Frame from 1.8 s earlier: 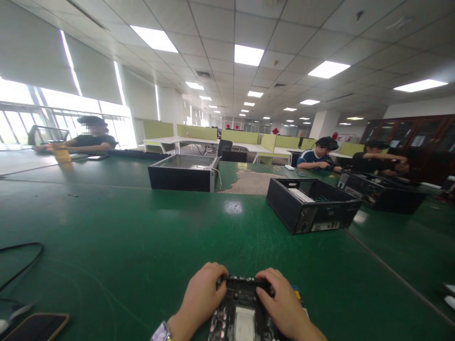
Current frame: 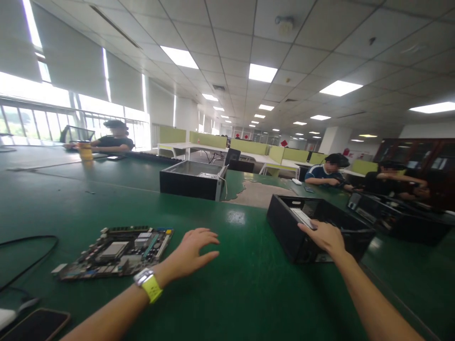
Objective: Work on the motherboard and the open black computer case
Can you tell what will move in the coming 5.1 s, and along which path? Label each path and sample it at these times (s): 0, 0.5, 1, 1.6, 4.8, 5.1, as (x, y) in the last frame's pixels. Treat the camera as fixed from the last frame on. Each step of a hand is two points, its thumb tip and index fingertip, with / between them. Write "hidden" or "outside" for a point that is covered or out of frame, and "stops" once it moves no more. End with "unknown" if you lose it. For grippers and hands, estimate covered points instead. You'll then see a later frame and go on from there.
motherboard: (119, 252) (119, 252) (119, 252) (119, 252) (230, 334) outside
open black computer case with blue fan: (318, 229) (304, 290) (331, 231) stops
left hand: (217, 253)/(220, 245) (283, 324)/(276, 329) unknown
right hand: (302, 225)/(309, 224) (293, 321)/(292, 322) (271, 316)/(264, 309) (272, 312)/(263, 297) (252, 307)/(251, 289) (254, 300)/(250, 291)

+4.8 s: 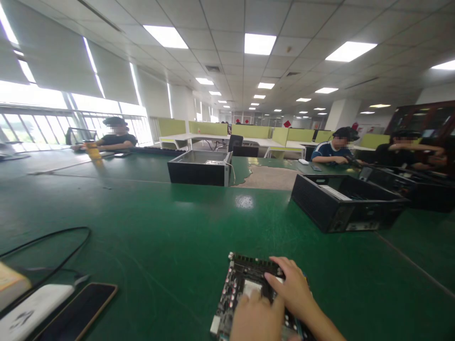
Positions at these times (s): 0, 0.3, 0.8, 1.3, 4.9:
motherboard: (255, 294) (256, 299) (255, 301) (255, 302) (131, 232)
open black computer case with blue fan: (346, 203) (346, 203) (346, 203) (346, 203) (366, 325)
left hand: (283, 320)/(276, 291) (240, 262)/(243, 252) (233, 266)/(238, 266) (231, 267)/(237, 268) (300, 277)/(305, 277)
right hand: (270, 273)/(268, 259) (272, 267)/(267, 261) (272, 267)/(265, 267) (271, 266)/(265, 268) (280, 315)/(296, 284)

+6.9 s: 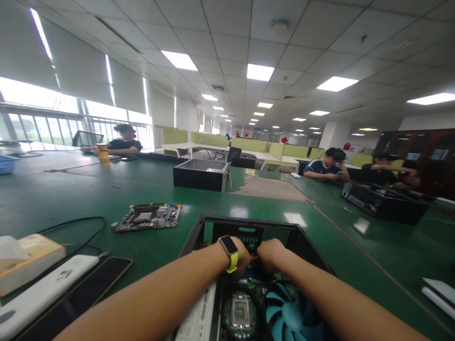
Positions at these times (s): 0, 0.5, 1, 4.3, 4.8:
motherboard: (149, 217) (149, 217) (149, 217) (250, 273) (245, 275)
right hand: (265, 271)/(261, 261) (269, 273)/(262, 261) (268, 273)/(262, 259) (251, 263)/(249, 252) (257, 262)/(252, 259)

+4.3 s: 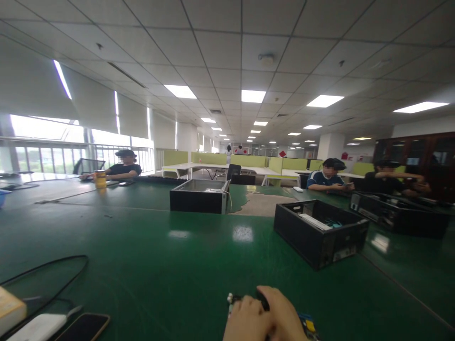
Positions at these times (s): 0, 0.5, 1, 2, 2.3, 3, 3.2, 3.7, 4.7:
motherboard: (262, 327) (255, 329) (257, 337) (257, 338) (258, 340) outside outside outside outside
right hand: (261, 309)/(257, 292) (269, 309)/(262, 303) (271, 306)/(266, 307) (269, 311)/(262, 308) (269, 311)/(263, 309) (269, 310)/(263, 307) (270, 310)/(264, 308) (270, 308)/(264, 308) (269, 296)/(263, 299)

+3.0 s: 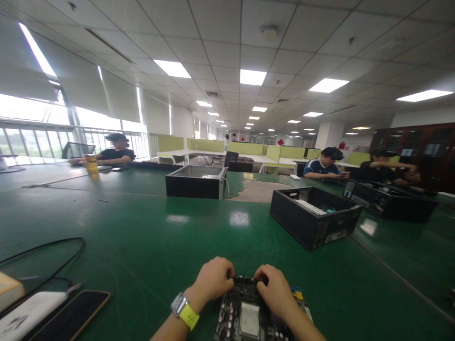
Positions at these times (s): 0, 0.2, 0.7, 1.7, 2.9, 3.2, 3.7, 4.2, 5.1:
motherboard: (252, 314) (252, 317) (252, 315) (262, 314) (253, 315) (253, 315) (253, 311) (242, 299) (164, 235)
left hand: (228, 281)/(232, 281) (228, 281)/(232, 281) (228, 281)/(232, 280) (276, 321)/(274, 312) (230, 281)/(235, 280) (232, 283)/(236, 277) outside outside/(271, 339) (162, 248)/(169, 239)
right hand: (263, 285)/(257, 283) (263, 285)/(257, 283) (263, 284)/(258, 283) (262, 273)/(257, 276) (263, 285)/(258, 283) (262, 285)/(257, 281) (268, 266)/(263, 263) (296, 237)/(298, 228) (309, 217)/(316, 209)

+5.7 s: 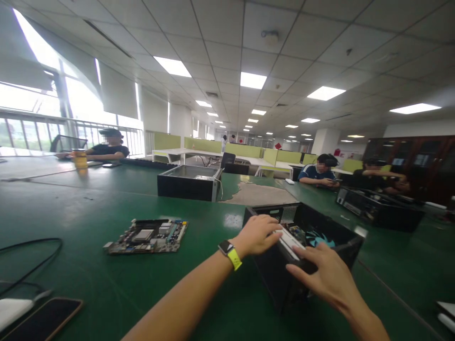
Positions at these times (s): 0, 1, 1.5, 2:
open black computer case with blue fan: (299, 254) (237, 307) stops
left hand: (282, 236)/(284, 234) (232, 310)/(233, 300) (213, 321)/(227, 301) (222, 322)/(223, 305)
right hand: (289, 265)/(291, 249) (250, 290)/(252, 277) (254, 293)/(249, 282) (246, 254)/(252, 259)

